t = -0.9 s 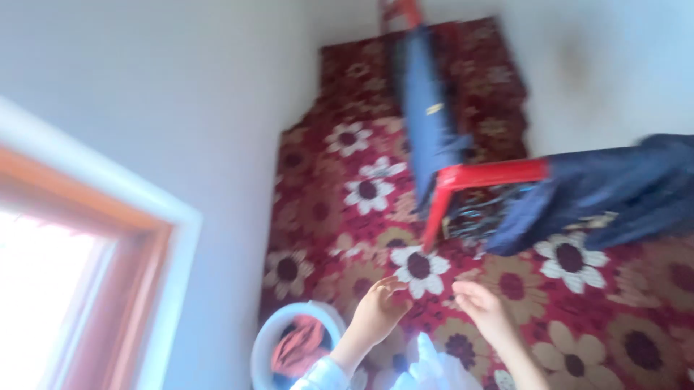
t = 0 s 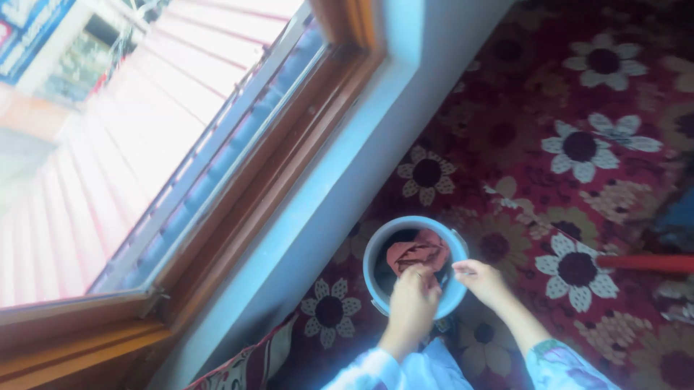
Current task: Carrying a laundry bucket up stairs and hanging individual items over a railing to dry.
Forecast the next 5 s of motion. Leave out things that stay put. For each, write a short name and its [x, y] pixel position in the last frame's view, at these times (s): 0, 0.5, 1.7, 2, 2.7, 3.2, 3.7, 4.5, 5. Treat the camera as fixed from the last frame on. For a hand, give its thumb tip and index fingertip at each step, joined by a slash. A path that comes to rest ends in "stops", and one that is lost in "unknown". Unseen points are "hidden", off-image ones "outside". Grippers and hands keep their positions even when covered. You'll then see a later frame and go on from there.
rust-red garment: [419, 252] [426, 247] [442, 284] [458, 300] [487, 276] [487, 276] [487, 276] [487, 276] [503, 287]
navy garment with white button: hidden hidden hidden hidden hidden [420, 251] [398, 263] [417, 219] [420, 258]
black garment with pale trim: hidden hidden [389, 288] [415, 293] [407, 289] [415, 297] [391, 294] [440, 284] [445, 269]
lavender garment: hidden hidden [387, 261] [386, 267] [377, 276] [377, 276] [377, 276] hidden hidden
left hand: [436, 291]/[431, 273] [403, 277]/[398, 255] [412, 313]/[382, 290] [407, 303]/[389, 277] [395, 288]/[388, 292] [398, 301]/[372, 296] [400, 303]/[373, 287] [397, 245]/[400, 241] [429, 283]/[428, 279]
right hand: [457, 276]/[455, 264] [389, 275]/[374, 253] [396, 276]/[394, 267] [406, 282]/[411, 279] [411, 247]/[412, 245] [417, 291]/[411, 278] [390, 299]/[392, 287] [452, 296]/[456, 275] [492, 305]/[492, 299]

